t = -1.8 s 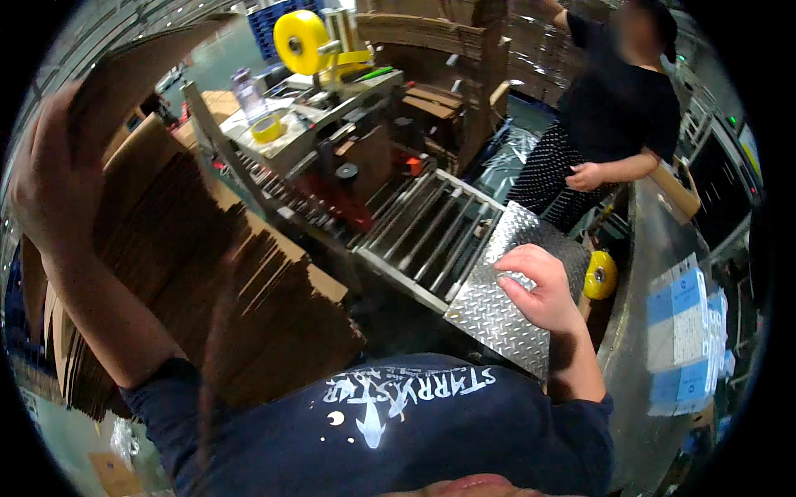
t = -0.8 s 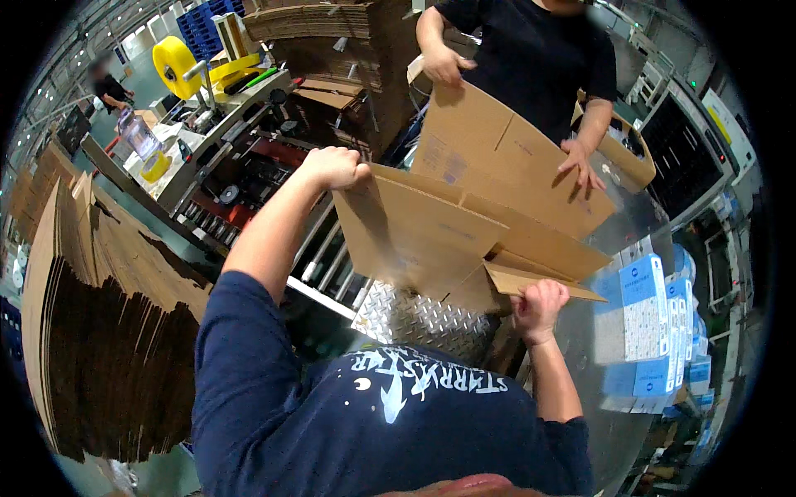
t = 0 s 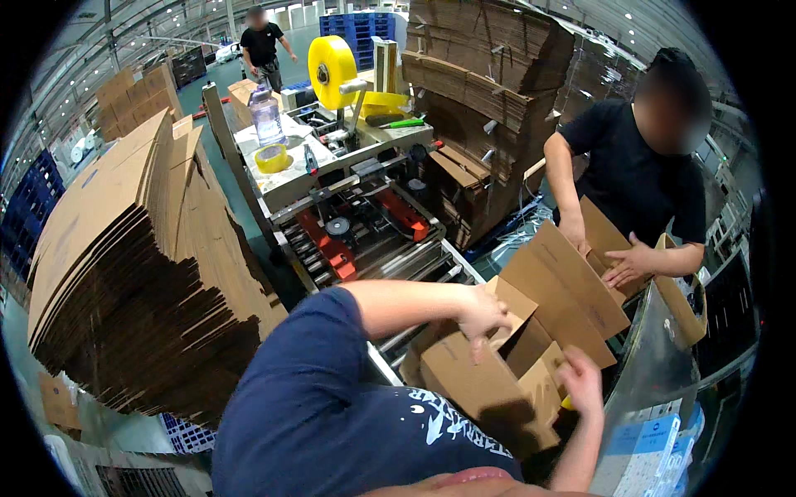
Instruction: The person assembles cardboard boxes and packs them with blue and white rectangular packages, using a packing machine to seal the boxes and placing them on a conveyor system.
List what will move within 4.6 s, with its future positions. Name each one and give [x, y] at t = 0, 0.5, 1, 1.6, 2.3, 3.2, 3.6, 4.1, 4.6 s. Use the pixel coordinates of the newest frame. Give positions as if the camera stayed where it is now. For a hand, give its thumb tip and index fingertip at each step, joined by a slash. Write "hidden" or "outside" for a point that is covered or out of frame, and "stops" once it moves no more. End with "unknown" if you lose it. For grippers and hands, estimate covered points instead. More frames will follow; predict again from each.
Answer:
brown cardboard box: [522, 348] [506, 402] [507, 352] [486, 386] [482, 389] [490, 398] [490, 397] [507, 399] [502, 398]
three blue and white packages: hidden hidden hidden hidden hidden [671, 487] [665, 489] outside [646, 478]
left hand: [468, 367]/[497, 337] [454, 351]/[451, 351] [468, 343]/[480, 332] [434, 343]/[449, 312] [437, 376]/[442, 373] [453, 393]/[460, 390] [450, 390]/[452, 384] [496, 395]/[489, 382] [611, 489]/[631, 476]
right hand: [564, 370]/[570, 352] [574, 431]/[586, 421] [563, 407]/[568, 390] [524, 446]/[539, 442] outside [653, 479]/[672, 472] outside outside outside/[635, 493]

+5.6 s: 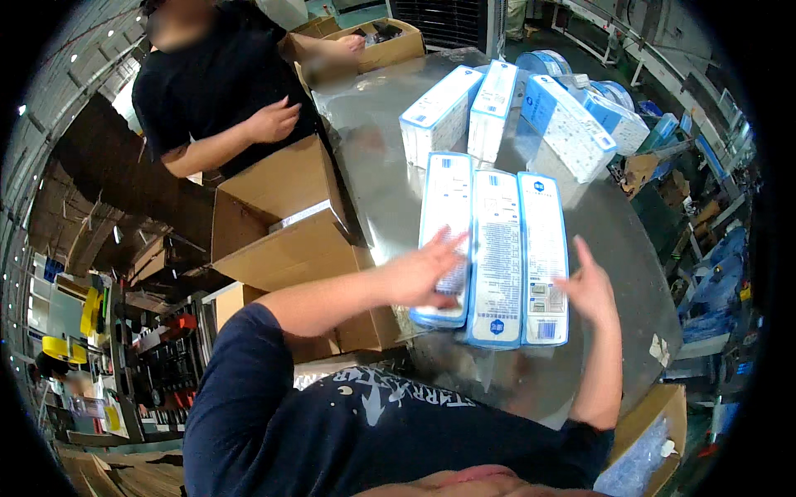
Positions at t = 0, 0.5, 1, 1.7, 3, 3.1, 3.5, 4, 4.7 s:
three blue and white packages: [494, 255] [477, 241] [296, 253] [335, 341] stops
three blue and white packages: hidden hidden hidden hidden [477, 209] [477, 209] [477, 209] [477, 209] [486, 132]
small clear plastic bag: hidden hidden hidden hidden [565, 395] [412, 355] [335, 320] [339, 319] [345, 324]
left hand: [452, 286]/[458, 242] [386, 283]/[393, 214] [196, 294]/[215, 254] [323, 359]/[322, 318] [343, 353]/[354, 331] [354, 360]/[368, 333] [331, 327]/[332, 326] [337, 320]/[335, 317] [348, 325]/[343, 325]
right hand: [557, 276]/[574, 244] [526, 324]/[535, 281] [383, 376]/[393, 358] [623, 478]/[629, 476] [578, 403]/[592, 389] [438, 354]/[448, 333] [444, 325]/[446, 313] [593, 260]/[597, 252] [552, 170]/[564, 160]

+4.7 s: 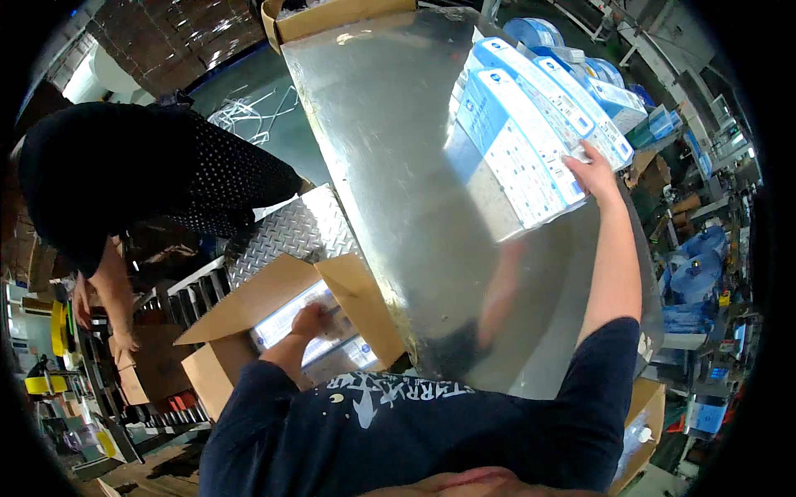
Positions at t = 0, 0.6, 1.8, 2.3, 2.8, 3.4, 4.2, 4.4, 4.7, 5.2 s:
brown cardboard box: [298, 329] [298, 329] [298, 329] [298, 329] [298, 329] [298, 350] [263, 391] [263, 380] [262, 382] [171, 369]
three blue and white packages: [535, 124] [522, 130] [534, 241] [449, 294] [270, 396] [293, 386] [281, 381] [246, 359] hidden hidden
left hand: [330, 316]/[324, 316] [326, 316]/[322, 314] [450, 278]/[442, 228] [361, 329]/[356, 240] [251, 362]/[243, 344] [256, 377]/[237, 351] [272, 464]/[267, 427] [255, 400]/[231, 369] [245, 383]/[226, 364] [161, 340]/[150, 328]
right hand: [569, 160]/[579, 149] [559, 150]/[572, 130] [556, 273]/[571, 225] [557, 264]/[525, 252] [419, 392]/[412, 364] [383, 386]/[384, 360] [336, 367]/[321, 348] [285, 354]/[278, 339] [307, 338]/[312, 326] [223, 351]/[235, 328]

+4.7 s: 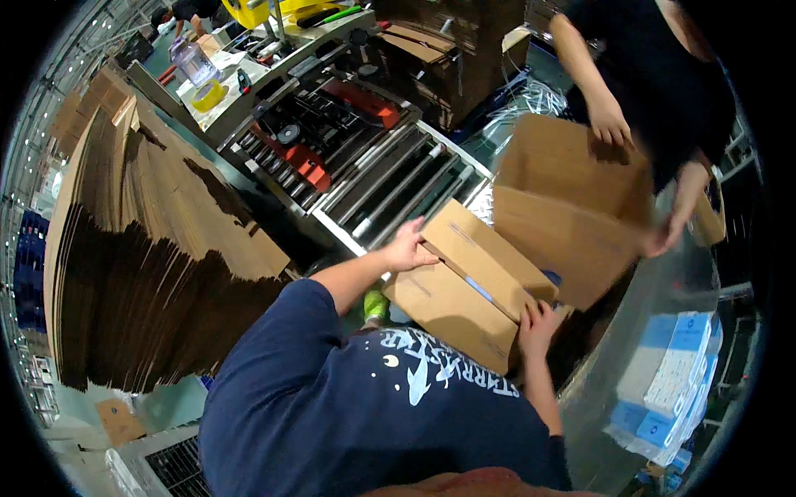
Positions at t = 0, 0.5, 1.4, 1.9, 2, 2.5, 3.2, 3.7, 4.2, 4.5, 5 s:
brown cardboard box: [470, 286] [403, 171] [308, 90] [288, 116] [288, 116] hidden hidden hidden hidden hidden hidden
brown cardboard box: hidden hidden hidden [70, 231] [70, 231] [64, 235] [64, 241] [463, 333] [504, 281] [495, 254] [521, 270]
left hand: [436, 261]/[439, 231] [411, 144]/[413, 126] [337, 131]/[337, 114] [299, 286]/[301, 273] [282, 242]/[281, 223] [102, 200]/[92, 176] [71, 366]/[65, 372] [252, 252]/[250, 230] [460, 188]/[452, 178] [441, 181]/[420, 176] [415, 294]/[460, 266]
right hand: [529, 308]/[537, 307] [454, 224]/[482, 229] [372, 160]/[373, 153] [466, 320]/[468, 317] [475, 321]/[476, 317] [439, 346]/[443, 341] [402, 363]/[405, 348] [576, 391]/[594, 385] [552, 337]/[568, 342] [496, 340]/[527, 349] [544, 309]/[551, 285]

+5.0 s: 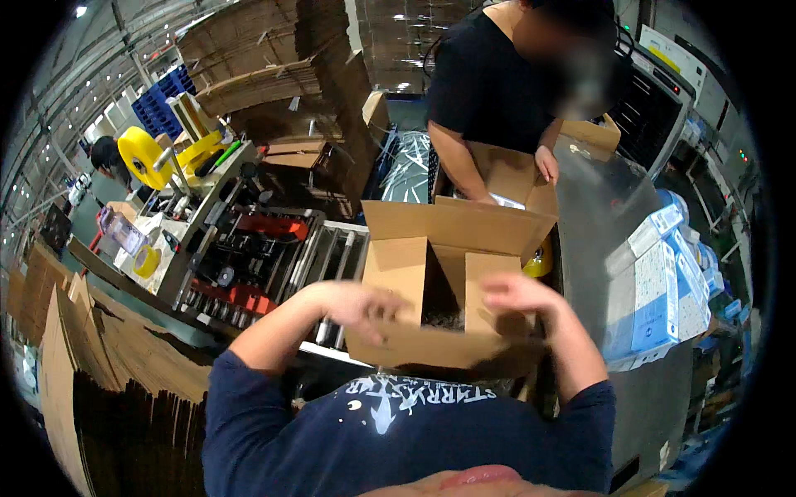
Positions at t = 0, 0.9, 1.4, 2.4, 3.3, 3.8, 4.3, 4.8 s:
brown cardboard box: [448, 286] [424, 313] [440, 302] [448, 317] [471, 295] stops
three blue and white packages: hidden [644, 283] [644, 283] [675, 280] [667, 281] [636, 332] [636, 303] [474, 317]
left hand: [375, 351]/[398, 313] [333, 334]/[330, 325] [384, 323]/[386, 303] [400, 347]/[403, 330] [608, 299]/[604, 283] [599, 319]/[593, 302] [560, 333]/[581, 305] [456, 287]/[472, 275]
right hand: [488, 301]/[483, 282] [552, 315]/[543, 310] [523, 302]/[525, 267] [661, 323]/[668, 316] [662, 294]/[673, 277] [639, 362]/[629, 359] [610, 383]/[629, 365] [534, 388]/[538, 360]

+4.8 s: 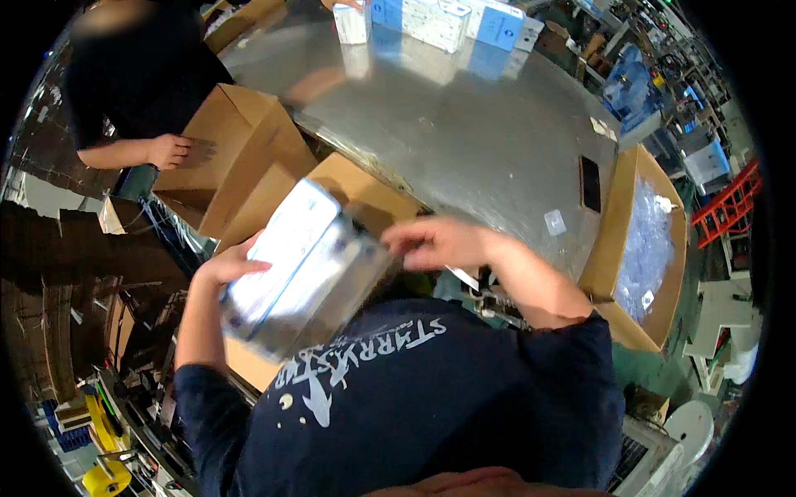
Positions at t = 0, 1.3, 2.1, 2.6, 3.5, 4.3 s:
three blue and white packages: [302, 273] [328, 259] stops
three blue and white packages: hidden [435, 18] [435, 18] [426, 18] [410, 62] [352, 94]
left hand: [270, 268]/[274, 236] [313, 278]/[317, 272] [325, 277]/[324, 277] [286, 300]/[283, 298] [309, 250]/[304, 246] [376, 85]/[360, 63]
right hand: [408, 268]/[383, 242] [449, 210]/[435, 196] [452, 205]/[441, 193] [406, 31]/[409, 5] [462, 23]/[464, 22] [408, 28]/[407, 16]

